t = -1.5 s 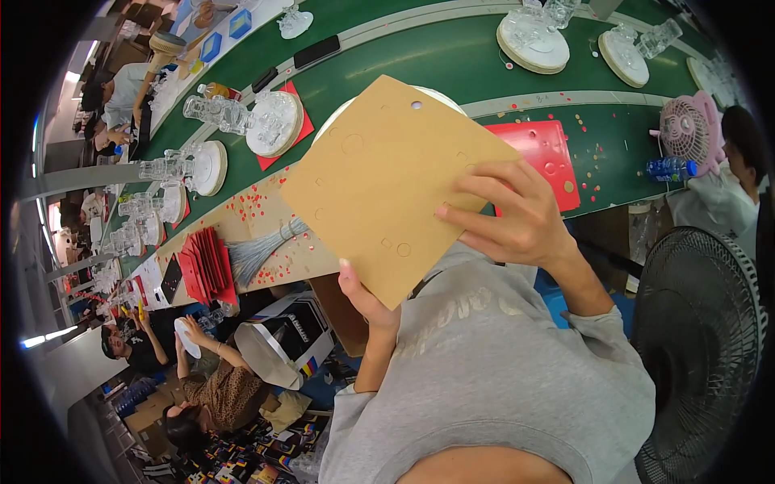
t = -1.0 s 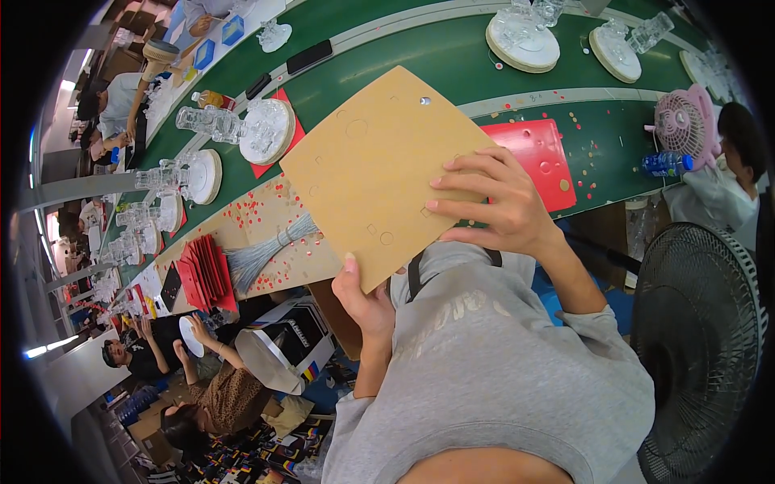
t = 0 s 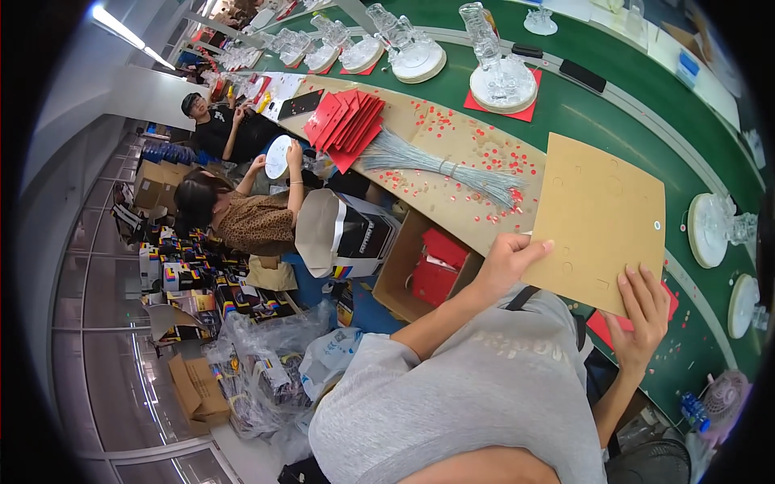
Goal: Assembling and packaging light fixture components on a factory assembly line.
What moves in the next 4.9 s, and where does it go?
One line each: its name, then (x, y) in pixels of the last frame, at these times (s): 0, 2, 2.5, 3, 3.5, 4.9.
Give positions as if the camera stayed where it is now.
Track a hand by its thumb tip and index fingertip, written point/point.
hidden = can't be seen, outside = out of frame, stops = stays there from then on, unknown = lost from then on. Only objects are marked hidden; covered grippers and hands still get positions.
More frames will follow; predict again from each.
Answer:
tan die-cut sheet with red back: (599, 221) (599, 218) (600, 217) (600, 220) (650, 264) (686, 312)
clear crystal lamp with round white base: hidden hidden hidden hidden (590, 258) (650, 309)
left hand: (546, 242)/(551, 257) (549, 238)/(557, 241) unknown
right hand: (608, 309)/(624, 276) (608, 304)/(623, 271) (608, 301)/(623, 270) (612, 310)/(629, 275) (644, 323)/(665, 304) (602, 371)/(597, 366)

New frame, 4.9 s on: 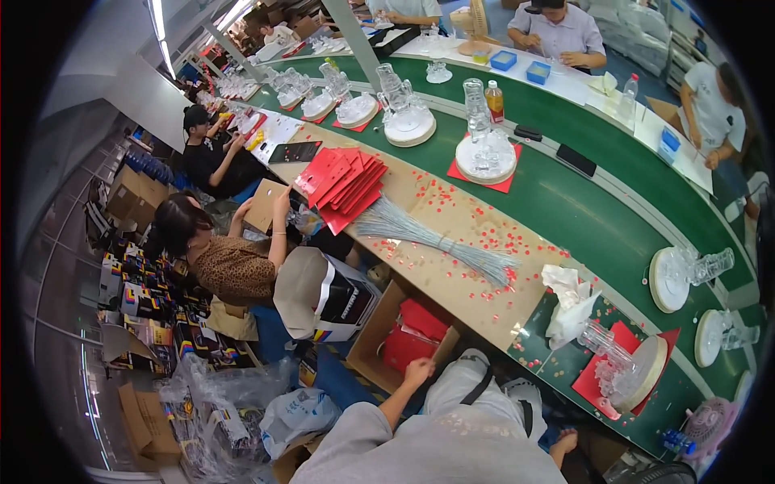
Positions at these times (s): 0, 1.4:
left hand: (432, 364)/(436, 364) (432, 322)/(437, 320)
right hand: (577, 431)/(571, 427) (533, 383)/(527, 382)

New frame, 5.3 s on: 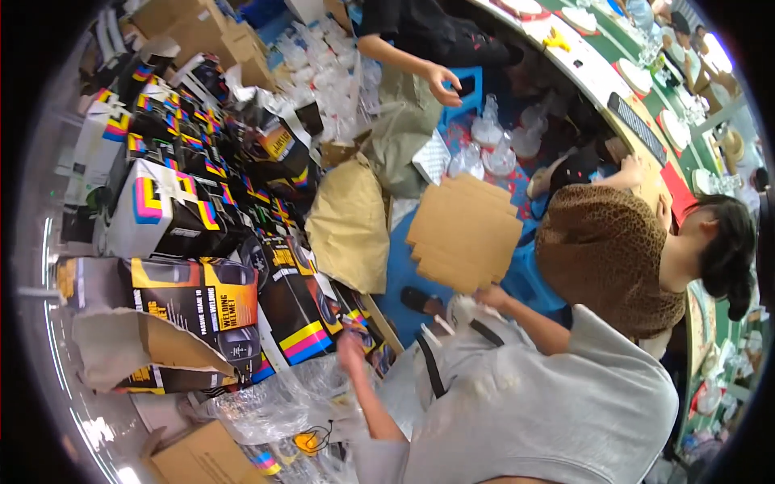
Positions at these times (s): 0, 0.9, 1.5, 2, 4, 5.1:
left hand: (350, 341)/(351, 335) (352, 109)/(365, 123) (406, 80)/(414, 96) (374, 82)/(374, 91) (374, 48)/(367, 65) (434, 106)/(445, 92)
right hand: (474, 298)/(474, 300) (450, 255)/(444, 258) (402, 137)/(400, 142) (434, 285)/(428, 289) (433, 288)/(430, 287) (430, 275)/(425, 274)

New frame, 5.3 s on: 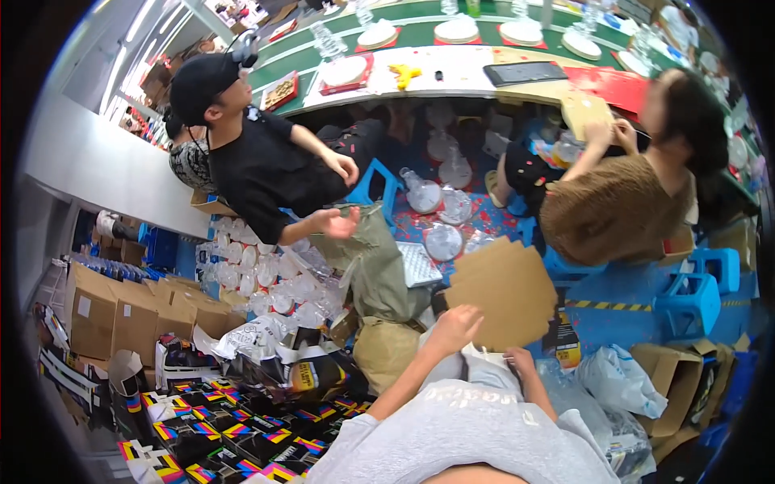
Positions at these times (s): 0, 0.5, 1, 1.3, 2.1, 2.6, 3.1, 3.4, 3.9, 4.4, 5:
left hand: (477, 319)/(478, 312) (407, 365)/(407, 369) (478, 311)/(479, 322) (471, 317)/(475, 327) (604, 299)/(600, 309) (636, 272)/(634, 277) (679, 241)/(674, 247) (671, 252)/(665, 259) (718, 177)/(716, 173) (718, 160)/(716, 145) (717, 161)/(715, 148)
right hand: (509, 350)/(506, 351) (552, 404)/(546, 402) (544, 413)/(542, 412) (567, 389)/(565, 390) (615, 372)/(610, 370) (651, 360)/(649, 360) (684, 336)/(679, 339) (701, 321)/(700, 325) (721, 258)/(718, 261) (742, 171)/(743, 170) (740, 172)/(740, 170)

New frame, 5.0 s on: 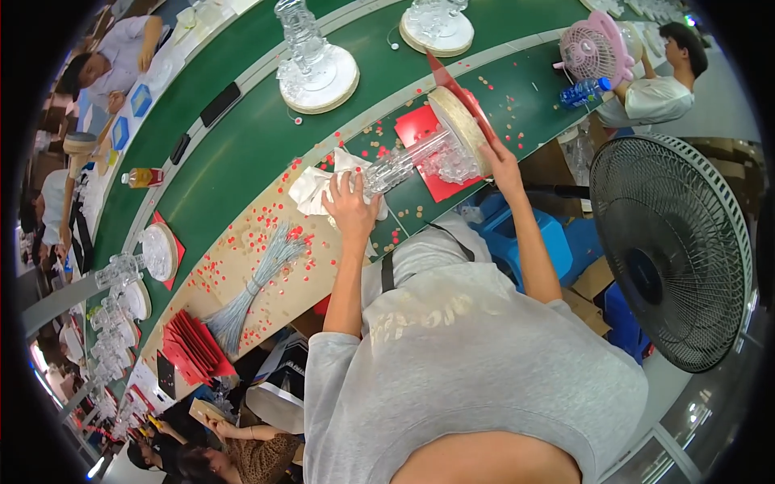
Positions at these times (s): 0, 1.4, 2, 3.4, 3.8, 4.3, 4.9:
tan die-cut sheet with red back: (467, 103) (268, 210) (359, 62) (293, 196) (280, 119) (296, 152) (296, 172)
clear crystal lamp with round white base: (451, 139) (337, 170) (300, 199) (338, 261) (279, 216) (290, 249) (305, 257)
crumpled white cloth: (329, 186) (300, 295) stops
left hand: (378, 196)/(360, 174) (346, 248)/(314, 220) (322, 250)/(285, 235) (322, 285)/(316, 272) (282, 284)/(303, 290) (252, 278)/(256, 285) (258, 272)/(243, 252)
right hand: (478, 148)/(483, 126) (306, 290)/(280, 265) (376, 158)/(353, 149) (341, 255)/(298, 243) (342, 190)/(298, 185) (335, 217)/(302, 208) (343, 226)/(308, 215)

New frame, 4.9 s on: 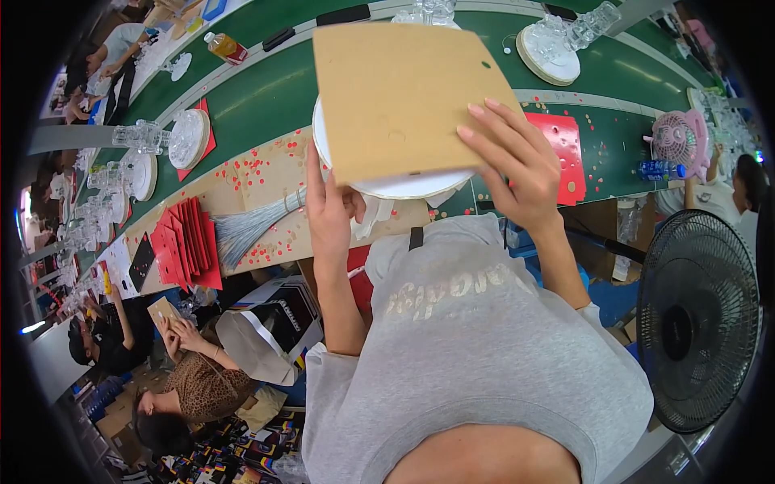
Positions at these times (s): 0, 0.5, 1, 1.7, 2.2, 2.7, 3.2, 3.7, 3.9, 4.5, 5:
tan die-cut sheet with red back: (414, 100) (407, 124) (416, 122) (420, 117) (420, 120) (424, 120) (426, 129) (430, 135) (441, 140) (432, 154) (428, 151)
left hand: (340, 172)/(322, 147) (338, 182)/(326, 156) (344, 185)/(355, 174) (333, 189)/(325, 160) (342, 136)/(302, 97) (361, 122)/(335, 82) (374, 136)/(340, 90) (387, 147)/(400, 105) (401, 153)/(413, 112) (377, 138)/(362, 99) (370, 153)/(359, 103)
right hand: (483, 160)/(465, 128) (500, 136)/(508, 100) (503, 143)/(511, 105) (503, 144)/(514, 111) (502, 151)/(511, 117) (501, 163)/(510, 119) (490, 153)/(490, 111) (490, 159)/(491, 125) (475, 138)/(463, 96) (454, 140)/(448, 114) (452, 134)/(446, 110)

